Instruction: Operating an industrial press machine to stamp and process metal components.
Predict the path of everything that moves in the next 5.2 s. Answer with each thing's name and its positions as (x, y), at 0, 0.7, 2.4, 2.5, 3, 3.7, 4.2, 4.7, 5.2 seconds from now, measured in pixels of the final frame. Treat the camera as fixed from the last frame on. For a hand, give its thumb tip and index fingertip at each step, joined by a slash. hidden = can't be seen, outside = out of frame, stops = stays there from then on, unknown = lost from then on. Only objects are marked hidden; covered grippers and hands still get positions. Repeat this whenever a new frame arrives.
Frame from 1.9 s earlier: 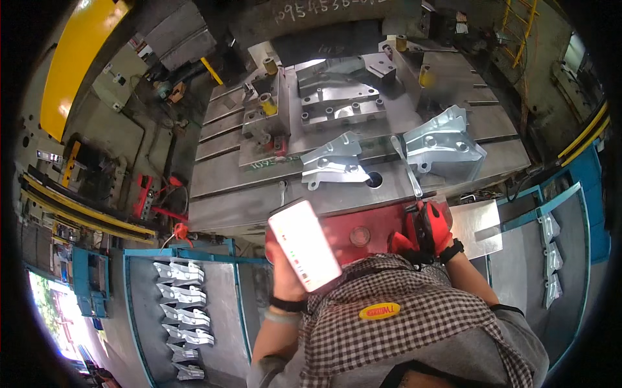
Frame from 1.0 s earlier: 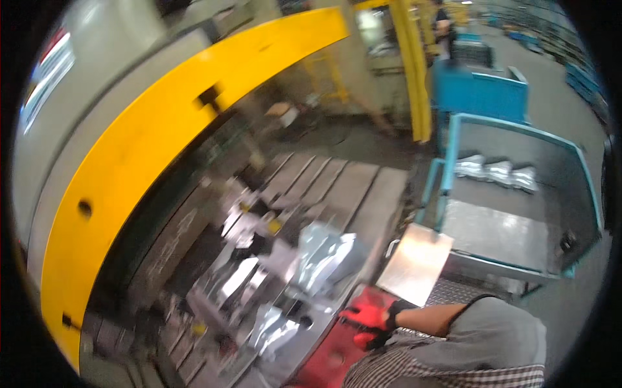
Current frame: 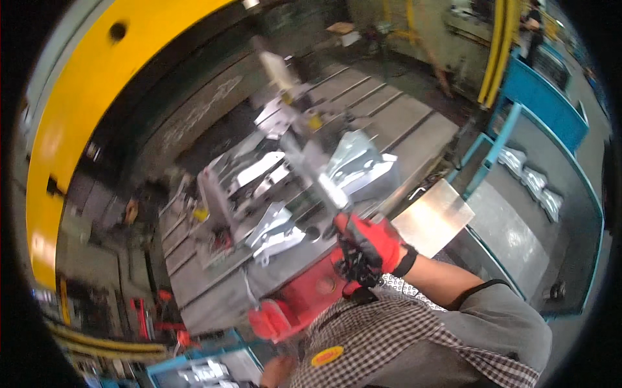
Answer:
metal tongs: (332, 192) (347, 168) (267, 350) (265, 357) (293, 268) (372, 211) (279, 195) (267, 181) (333, 245)
metal tongs: (250, 289) (250, 289) (250, 289) (250, 289) (250, 289) (228, 296) (239, 304) (243, 299) (280, 312)
stamped metal bracket: (358, 163) (358, 163) (358, 163) (358, 163) (358, 163) (352, 168) (251, 164) (245, 163) (244, 164)
left hand: (297, 364)/(296, 351) (274, 317)/(284, 299) (307, 289)/(301, 273) (306, 282)/(301, 261) (271, 296)/(244, 291) (248, 318)/(250, 310) (263, 316)/(269, 312) (269, 316)/(273, 314) (289, 337)/(288, 330)
right hand: (352, 218)/(341, 227) (363, 192)/(341, 214) (322, 322)/(292, 311) (323, 330)/(290, 319) (332, 294)/(327, 288) (392, 240)/(383, 239) (298, 211)/(300, 218) (279, 190)/(280, 195) (347, 247)/(351, 246)

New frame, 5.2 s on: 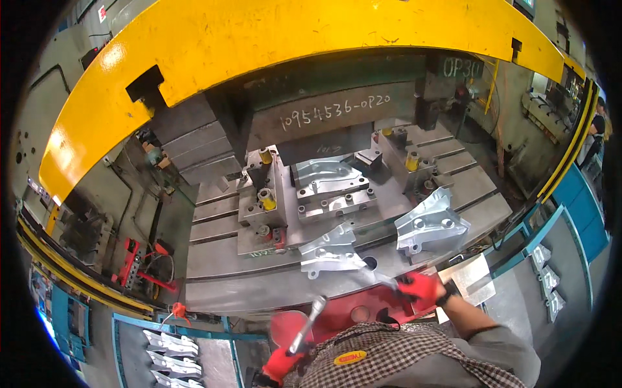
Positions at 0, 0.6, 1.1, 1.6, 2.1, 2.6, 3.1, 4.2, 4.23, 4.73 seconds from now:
metal tongs: (384, 280) (386, 319) (383, 321) (384, 321) (399, 288) (400, 270) (401, 271) (434, 260) (430, 257) (345, 201)
metal tongs: (307, 326) (329, 339) (327, 342) (320, 346) (326, 329) (320, 197) (321, 206) (300, 291) (297, 291) (293, 294)
stamped metal bracket: (327, 171) (327, 171) (327, 171) (327, 171) (327, 171) (328, 173) (332, 177) (333, 251) stops
stamped metal bracket: (431, 220) (431, 220) (431, 220) (431, 220) (431, 220) (431, 220) (431, 220) (431, 214) (427, 211) (330, 173)
left hand: (301, 351)/(301, 344) (309, 359)/(305, 345) (306, 357)/(304, 346) (310, 352)/(309, 342) (306, 353)/(308, 341) (318, 221)/(316, 218) (318, 240)/(318, 237) (301, 322)/(309, 320) (301, 323)/(307, 321) (303, 325)/(303, 325)
right hand: (396, 287)/(397, 286) (416, 325)/(417, 315) (414, 326)/(416, 321) (412, 324)/(414, 315) (421, 306)/(418, 300) (415, 295)/(417, 292) (416, 295)/(417, 292) (441, 286)/(429, 296) (437, 285)/(425, 295) (358, 216)/(353, 229)

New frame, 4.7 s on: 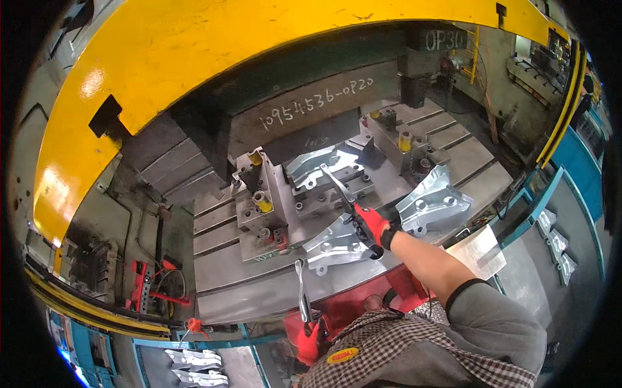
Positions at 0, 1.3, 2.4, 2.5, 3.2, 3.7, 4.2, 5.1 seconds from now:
metal tongs: (342, 191) (403, 305) (401, 304) (401, 303) (410, 257) (411, 258) (409, 258) (375, 215)
metal tongs: (303, 294) (349, 327) (348, 330) (348, 330) (310, 190) (312, 190) (322, 284) (307, 287)
stamped metal bracket: (323, 165) (320, 162) hidden hidden (319, 165) (322, 167) (336, 241) (338, 244)
stamped metal bracket: (434, 200) (434, 200) (434, 200) (434, 200) (434, 200) (434, 200) (434, 200) (349, 176)
left hand: (318, 323)/(318, 323) (332, 351)/(324, 338) (333, 347)/(326, 339) (335, 348)/(327, 339) (309, 223)/(307, 225) (312, 224)/(310, 226) (324, 315)/(320, 313) (317, 320)/(321, 321)
right hand: (357, 205)/(354, 218) (429, 310)/(429, 294) (427, 304)/(429, 292) (428, 305)/(429, 295) (431, 277)/(434, 276) (430, 278)/(433, 277) (431, 278)/(433, 278) (390, 238)/(384, 250)

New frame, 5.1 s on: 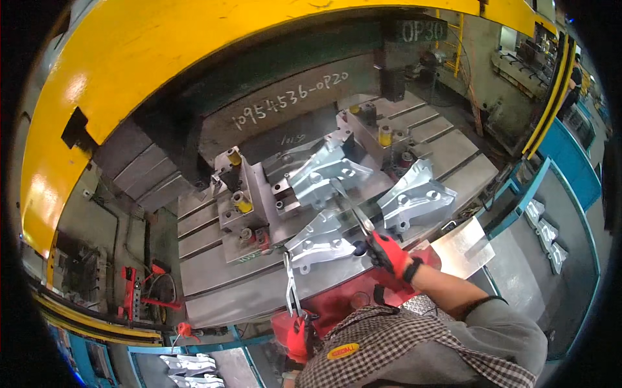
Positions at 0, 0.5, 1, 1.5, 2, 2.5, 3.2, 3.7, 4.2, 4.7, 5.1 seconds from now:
metal tongs: (357, 211) (319, 182) (381, 285) (390, 297) (385, 299) (388, 299) (395, 245) (398, 246) (409, 243) (420, 233) (332, 195)
metal tongs: (292, 286) (293, 286) (326, 325) (344, 321) (338, 329) (339, 328) (290, 184) (294, 197) (308, 280) (295, 280) (297, 278)
stamped metal bracket: (328, 173) (297, 161) (302, 164) (302, 164) (302, 164) (300, 162) (298, 160) (304, 167) (320, 240) stops
stamped metal bracket: (417, 195) (417, 195) (417, 195) (417, 195) (417, 195) (417, 195) (417, 195) (417, 195) (417, 195) (409, 187) (308, 163)
left hand: (303, 319)/(308, 319) (310, 321)/(311, 317) (315, 353)/(312, 348) (326, 347)/(316, 334) (325, 345)/(315, 335) (320, 347)/(312, 339) (288, 218)/(283, 220) (291, 237)/(286, 235) (305, 316)/(302, 311) (303, 317)/(311, 317) (309, 321)/(310, 316)
right hand: (373, 234)/(367, 247) (329, 193)/(333, 205) (409, 292)/(408, 289) (415, 301)/(416, 286) (413, 300)/(414, 284) (417, 300)/(417, 286) (417, 267)/(416, 267) (418, 267)/(417, 268) (428, 265)/(423, 269) (433, 260)/(423, 271) (350, 212)/(346, 224)

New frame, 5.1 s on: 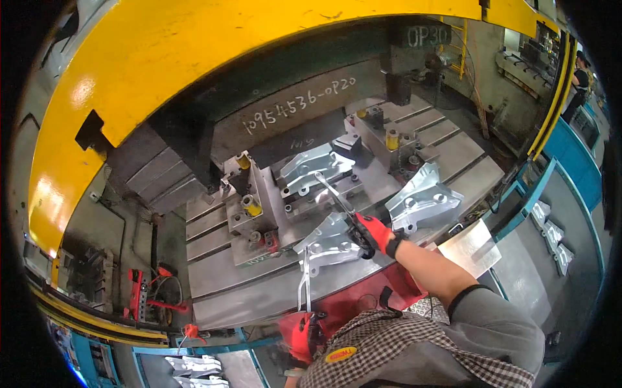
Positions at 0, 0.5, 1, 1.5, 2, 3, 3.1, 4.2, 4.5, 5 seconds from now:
metal tongs: (340, 199) (332, 189) (393, 302) (395, 301) (394, 302) (402, 251) (401, 251) (433, 243) (432, 239) (332, 195)
metal tongs: (305, 280) (306, 281) (343, 326) (349, 326) (351, 325) (301, 190) (301, 189) (312, 285) (300, 285) (306, 287)
stamped metal bracket: (317, 167) (308, 163) (308, 164) (308, 164) hidden (307, 168) (307, 168) (329, 241) stops
stamped metal bracket: (424, 198) (424, 198) (424, 198) (424, 198) (424, 198) (424, 198) (424, 198) (428, 199) (424, 194) (311, 167)
left hand: (317, 323)/(317, 318) (316, 320)/(319, 317) (331, 355)/(325, 344) (321, 353)/(317, 344) (329, 344)/(321, 338) (299, 216)/(292, 217) (298, 216)/(292, 218) (318, 326)/(320, 326) (308, 324)/(316, 324) (316, 324)/(321, 321)
right hand: (358, 215)/(354, 227) (347, 201)/(351, 207) (420, 308)/(419, 299) (423, 301)/(424, 292) (420, 295)/(422, 285) (422, 275)/(421, 272) (422, 274)/(421, 272) (448, 267)/(439, 277) (445, 264)/(435, 277) (351, 213)/(349, 224)

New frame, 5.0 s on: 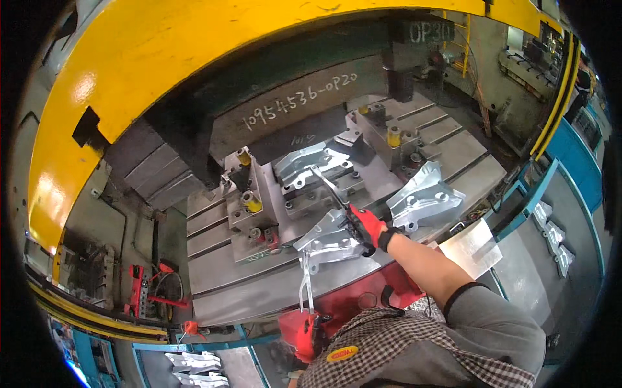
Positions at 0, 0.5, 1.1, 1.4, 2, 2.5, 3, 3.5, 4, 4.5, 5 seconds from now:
metal tongs: (333, 192) (332, 191) (398, 296) (398, 296) (396, 298) (403, 283) (401, 251) (402, 251) (403, 248) (439, 238) (342, 199)
metal tongs: (306, 284) (308, 283) (345, 320) (350, 321) (351, 321) (342, 316) (301, 184) (302, 205) (317, 281) (296, 283) (302, 282)
stamped metal bracket: (312, 163) (312, 163) (312, 163) (312, 163) (312, 163) (312, 163) (307, 162) (312, 168) (328, 241) stops
stamped metal bracket: (425, 196) (425, 196) (425, 196) (425, 196) (425, 196) (425, 196) (425, 196) (425, 196) (425, 196) (424, 194) (316, 164)
left hand: (316, 321)/(321, 319) (318, 321)/(321, 317) (329, 351)/(317, 338) (329, 347)/(321, 338) (331, 343)/(322, 335) (320, 344)/(317, 339) (298, 217)/(292, 219) (301, 244)/(297, 242) (315, 317)/(312, 313) (304, 318)/(315, 317) (310, 319)/(316, 318)
right hand: (352, 211)/(349, 221) (351, 212)/(360, 206) (428, 305)/(428, 292) (424, 301)/(425, 290) (422, 300)/(423, 284) (432, 292)/(430, 288) (422, 272)/(422, 272) (420, 276)/(421, 273) (424, 271)/(422, 272) (451, 263)/(440, 277) (361, 215)/(355, 224)

